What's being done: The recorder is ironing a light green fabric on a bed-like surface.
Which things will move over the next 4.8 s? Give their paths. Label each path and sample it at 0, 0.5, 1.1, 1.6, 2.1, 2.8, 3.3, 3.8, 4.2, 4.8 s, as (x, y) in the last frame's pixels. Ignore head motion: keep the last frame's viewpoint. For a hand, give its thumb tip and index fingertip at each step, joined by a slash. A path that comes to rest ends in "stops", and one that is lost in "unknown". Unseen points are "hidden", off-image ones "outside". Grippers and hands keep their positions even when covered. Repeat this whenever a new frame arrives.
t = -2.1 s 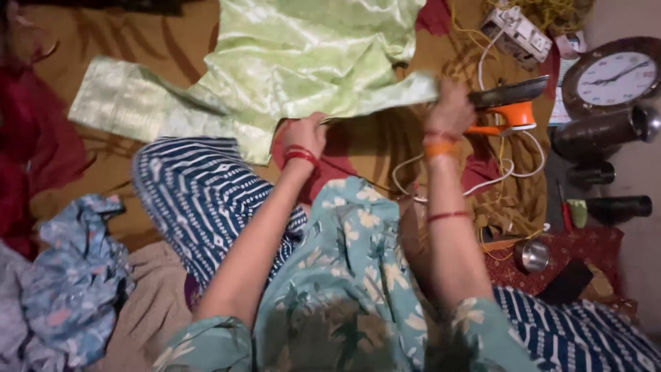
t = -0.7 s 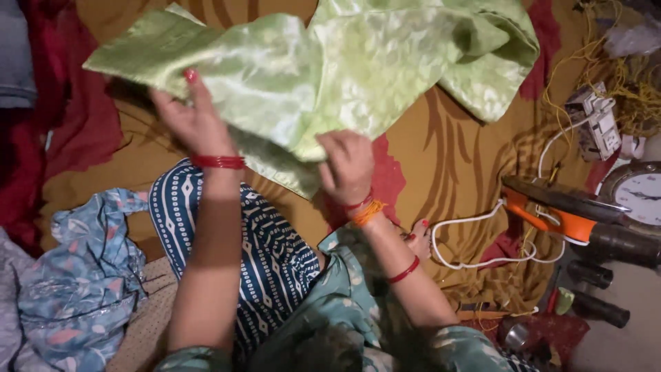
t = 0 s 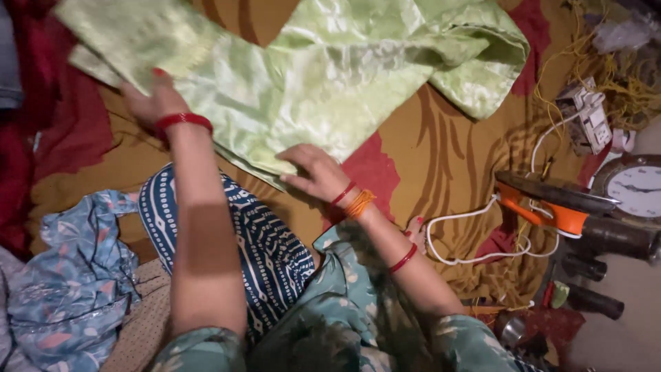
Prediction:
light green satin garment: (325, 88) (346, 85) (359, 103) (387, 121) (390, 127) (367, 120) (377, 135) (378, 127) (365, 131) (371, 136)
left hand: (161, 74)/(127, 71) (368, 154)/(378, 114) (345, 172)/(361, 153) (353, 175)/(366, 152) (344, 136)/(338, 133) (298, 108)/(291, 94) (337, 110)/(335, 87) (230, 89)/(209, 94) (200, 81)/(186, 83) (224, 79)/(215, 72)
right hand: (291, 173)/(286, 155) (428, 120)/(438, 111) (548, 81)/(543, 80) (565, 106)/(561, 89) (457, 136)/(450, 129) (449, 32)/(444, 22) (485, 84)/(486, 88) (409, 101)/(406, 78) (264, 189)/(263, 160) (282, 189)/(275, 165)

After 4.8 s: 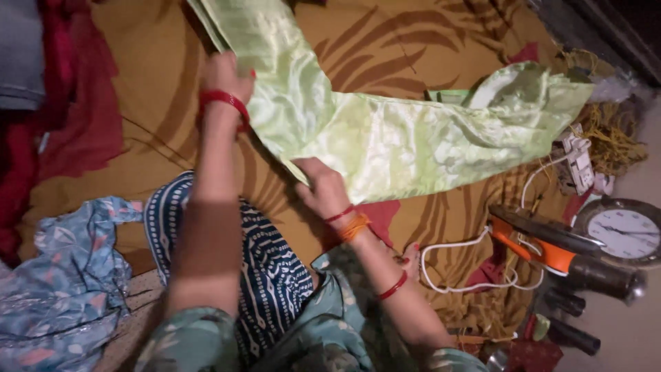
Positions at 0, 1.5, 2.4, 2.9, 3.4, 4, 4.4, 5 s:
light green satin garment: (387, 145) (412, 148) (391, 155) (397, 154) (402, 156) (394, 157) (406, 151) (384, 194)
left hand: (250, 73)/(241, 65) (318, 97)/(316, 71) (344, 132)/(349, 100) (346, 132)/(351, 98) (346, 130)/(349, 98) (348, 132)/(352, 100) (386, 153)/(393, 113) (354, 230)/(366, 215)
right hand: (297, 186)/(294, 162) (350, 156)/(359, 128) (456, 147)/(453, 129) (483, 144)/(498, 141) (478, 131)/(473, 120) (469, 129)/(466, 115) (465, 146)/(466, 141) (437, 224)/(434, 211)

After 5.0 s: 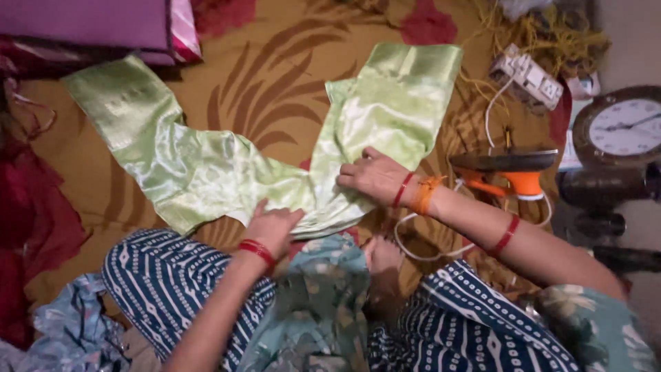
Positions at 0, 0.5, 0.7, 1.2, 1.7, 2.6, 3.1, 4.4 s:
light green satin garment: (299, 191) (297, 210) (300, 209) (288, 204) (254, 191) (259, 197) (263, 194) (248, 192)
left hand: (294, 235)/(301, 216) (258, 243)/(274, 232) (239, 239)/(257, 228) (260, 195)/(267, 179) (332, 139)/(322, 121) (308, 148)/(315, 132) (328, 149)/(329, 143) (323, 172)/(321, 163)
right hand: (356, 196)/(346, 186) (352, 210)/(339, 203) (369, 213)/(361, 202) (382, 196)/(378, 187) (402, 191)/(397, 185) (410, 178)/(399, 168) (404, 147)/(401, 146) (414, 150)/(405, 142)

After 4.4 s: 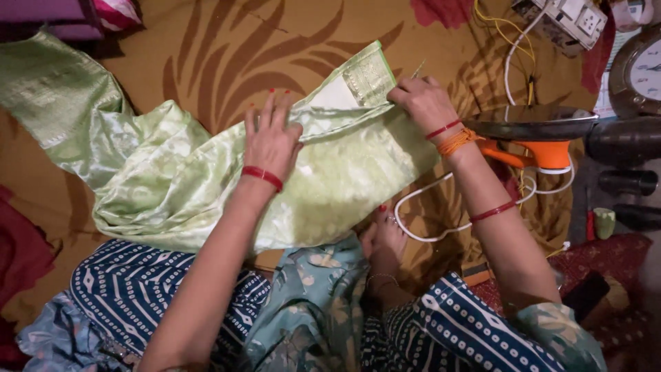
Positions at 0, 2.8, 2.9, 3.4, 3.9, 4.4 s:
light green satin garment: (217, 181) hidden hidden (201, 129) (217, 132) (217, 132)

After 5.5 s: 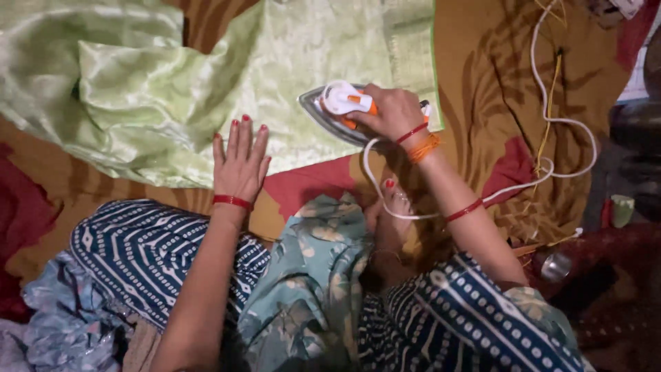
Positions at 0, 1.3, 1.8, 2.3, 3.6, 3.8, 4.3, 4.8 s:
light green satin garment: (227, 88) (227, 88) (227, 88) (227, 88) (227, 88) (227, 88) (239, 96) (232, 93)
orange and white electric iron: (356, 112) (328, 154) (274, 172) (294, 167) (353, 166) (367, 164) (388, 172) (378, 118)
left hand: (267, 155)/(263, 125) (254, 166)/(226, 124) (249, 168)/(226, 125) (241, 173)/(232, 125) (227, 156)/(222, 125) (228, 157)/(220, 125) (257, 140)/(246, 123) (283, 150)/(273, 110)
right hand: (348, 113)/(362, 94) (343, 163)/(346, 132) (297, 178)/(300, 145) (314, 178)/(319, 150) (317, 171)/(328, 143) (312, 158)/(329, 132) (338, 140)/(340, 122) (350, 90)/(368, 83)

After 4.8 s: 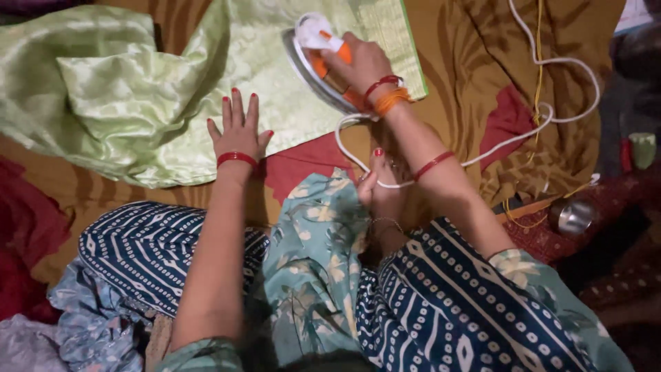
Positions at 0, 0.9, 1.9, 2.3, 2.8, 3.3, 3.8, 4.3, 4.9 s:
orange and white electric iron: (330, 67) (414, 75) outside (388, 65) outside (400, 19) (383, 68) (254, 82) (243, 87)
left hand: (271, 133)/(253, 93) (281, 86)/(270, 47) (248, 63)/(222, 19) (243, 78)/(218, 30) (260, 93)/(237, 27) (255, 98)/(236, 30) (246, 105)/(227, 39) (222, 91)/(215, 59) (221, 95)/(217, 69)
right hand: (325, 56)/(344, 47) (421, 74)/(432, 56) outside (392, 43)/(415, 32) outside outside (381, 55)/(404, 46) (247, 70)/(272, 61) (233, 75)/(261, 66)

